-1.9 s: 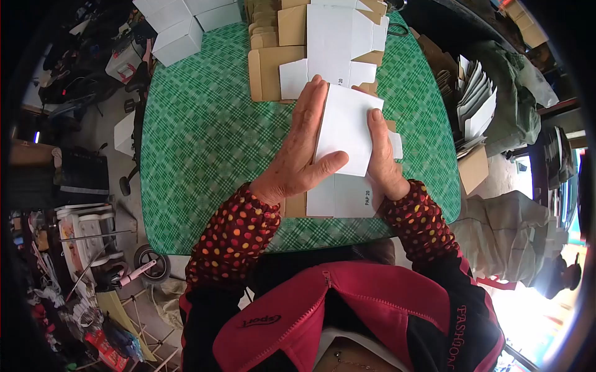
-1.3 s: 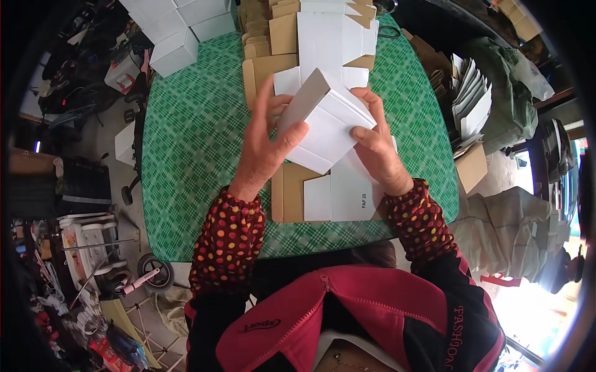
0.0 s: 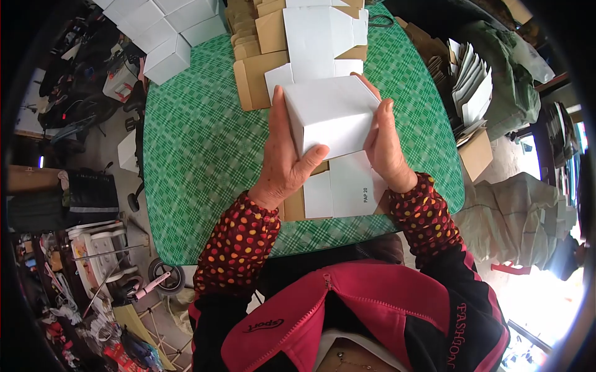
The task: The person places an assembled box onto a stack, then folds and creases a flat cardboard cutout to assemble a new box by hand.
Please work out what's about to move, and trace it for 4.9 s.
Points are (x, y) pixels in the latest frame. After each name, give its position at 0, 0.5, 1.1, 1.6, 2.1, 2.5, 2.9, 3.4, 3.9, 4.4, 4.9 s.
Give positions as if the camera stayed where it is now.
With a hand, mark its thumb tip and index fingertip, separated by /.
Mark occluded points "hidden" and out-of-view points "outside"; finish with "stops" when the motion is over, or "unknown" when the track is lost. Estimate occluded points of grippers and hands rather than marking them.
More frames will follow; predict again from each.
assembled white cardboard box: (330, 117) (334, 120) (328, 121) (337, 140) (325, 121) (318, 118) (301, 110) (315, 113) (297, 117) (323, 115) (296, 111)
left hand: (328, 146)/(283, 89) (338, 155)/(285, 91) (329, 149)/(279, 93) (344, 174)/(314, 124) (320, 155)/(271, 87) (307, 143)/(269, 85) (242, 109)/(274, 93) (263, 112)/(274, 81) (243, 103)/(273, 96) (301, 128)/(280, 83) (281, 124)/(239, 79)
right hand: (375, 102)/(358, 79) (384, 104)/(355, 83) (370, 117)/(353, 84) (363, 104)/(338, 95) (336, 145)/(354, 79) (349, 140)/(351, 75) (347, 138)/(350, 72) (354, 109)/(348, 84) (336, 141)/(345, 77) (346, 124)/(360, 73) (319, 148)/(343, 82)

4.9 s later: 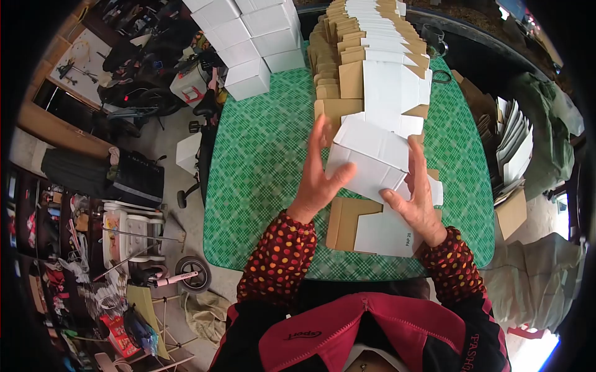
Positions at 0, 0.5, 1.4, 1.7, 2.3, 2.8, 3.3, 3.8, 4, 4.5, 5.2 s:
assembled white cardboard box: (368, 158) (355, 166) (283, 95) (288, 82) (286, 76) (283, 69) stops
left hand: (355, 167)/(324, 119) (383, 199)/(330, 152) (295, 119)/(262, 102) (306, 103)/(278, 86) (295, 94)/(273, 81) (294, 83)/(273, 72) (289, 81)/(271, 73) (284, 80)/(267, 74) (298, 83)/(287, 75) (291, 113)/(285, 112) (380, 242)/(381, 205)
right hand: (381, 193)/(408, 139) (366, 205)/(394, 153) (369, 211)/(367, 180) (368, 211)/(365, 184) (368, 212)/(363, 191) (366, 210)/(361, 191) (368, 208)/(362, 191) (369, 203)/(364, 186) (378, 194)/(375, 176) (417, 160)/(417, 149) (369, 229)/(381, 189)

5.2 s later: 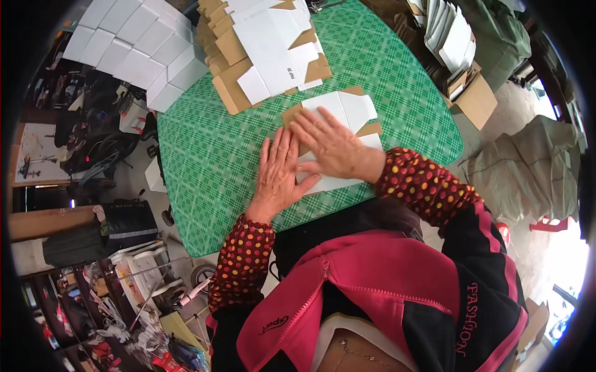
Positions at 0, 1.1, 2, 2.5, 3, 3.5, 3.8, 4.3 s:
white and brown cardboard box cutout: (333, 142) (333, 142) (274, 165) (283, 164) stops
left hand: (317, 173)/(301, 137) (316, 174)/(299, 136) (156, 210)/(156, 186) (319, 164)/(293, 135) (302, 155)/(275, 131) unknown
right hand: (299, 165)/(294, 123) (365, 195)/(357, 142) (316, 123)/(313, 111) (305, 115)/(315, 105) (306, 113)/(318, 108) (283, 145)/(276, 124) (275, 184)/(265, 144) (309, 160)/(312, 115)

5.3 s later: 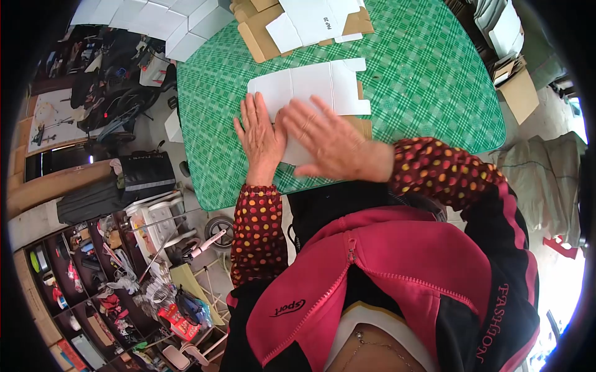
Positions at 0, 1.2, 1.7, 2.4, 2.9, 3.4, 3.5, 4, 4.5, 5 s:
white and brown cardboard box cutout: (311, 113) (304, 111) (299, 115) (295, 84) (309, 84) (313, 97) (313, 98) (324, 107) stops
left hand: (284, 115)/(257, 97) (242, 119)/(243, 109) (231, 124)/(228, 113) (256, 109)/(256, 93) (291, 116)/(287, 113) (302, 134)/(297, 137) (301, 138)/(296, 143) (315, 152)/(309, 147) (327, 155)/(327, 129) (339, 158)/(327, 124)
right hand: (298, 168)/(291, 115) (344, 117)/(339, 94) (329, 108)/(324, 84) (343, 71)/(340, 64) (347, 68)/(336, 52) (351, 64)/(342, 58) (351, 63)/(346, 58) (354, 56)/(351, 50) (348, 56)/(344, 44) (321, 112)/(309, 67)

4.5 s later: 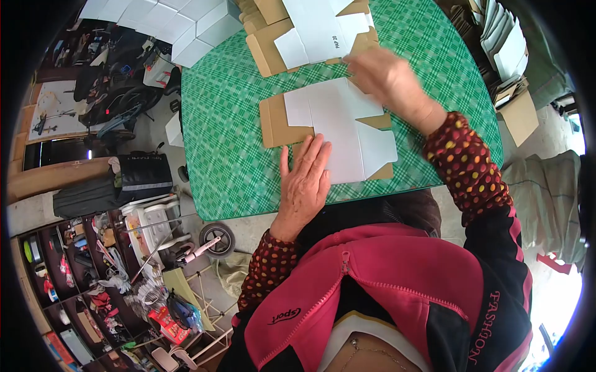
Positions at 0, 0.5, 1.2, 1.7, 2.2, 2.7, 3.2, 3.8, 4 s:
white and brown cardboard box cutout: (330, 128) (329, 128) (329, 128) (329, 128) (333, 128) (315, 141) (286, 103) (320, 46) (323, 53)
left hand: (328, 175)/(329, 150) (339, 179)/(329, 145) (352, 135)/(337, 101) (271, 141)/(252, 124) (252, 159)/(242, 142) (281, 171)/(257, 148) (278, 140)/(219, 109) (320, 78)/(270, 33) (332, 90)/(293, 43)
right hand: (354, 79)/(352, 66) (323, 133)/(314, 87) (358, 127)/(353, 87) (359, 126)/(353, 87) (362, 112)/(357, 87) (356, 115)/(353, 98) (360, 101)/(351, 81) (361, 33)/(350, 8) (360, 37)/(348, 15)

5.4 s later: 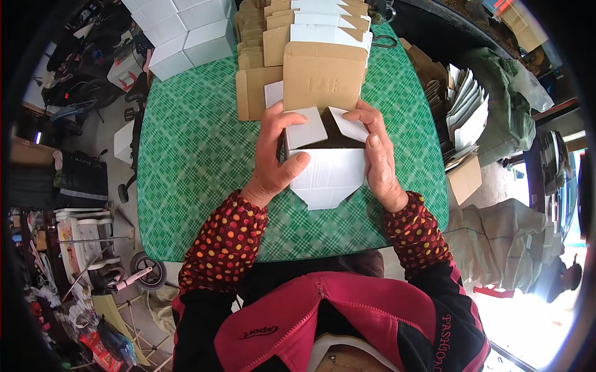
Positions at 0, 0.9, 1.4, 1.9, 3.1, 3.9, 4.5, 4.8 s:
white and brown cardboard box cutout: (325, 138) (326, 147) (326, 153) (324, 154) (331, 154) (325, 158) stops
left hand: (309, 161)/(304, 121) (305, 153)/(289, 106) (306, 150)/(296, 110) (299, 137)/(297, 115) (306, 140)/(312, 112) (297, 138)/(303, 112) stops
right hand: (367, 135)/(344, 117) (367, 135)/(346, 121) (366, 132)/(354, 116) (347, 138)/(347, 113) (361, 121)/(355, 105) (353, 127)/(344, 117) stops

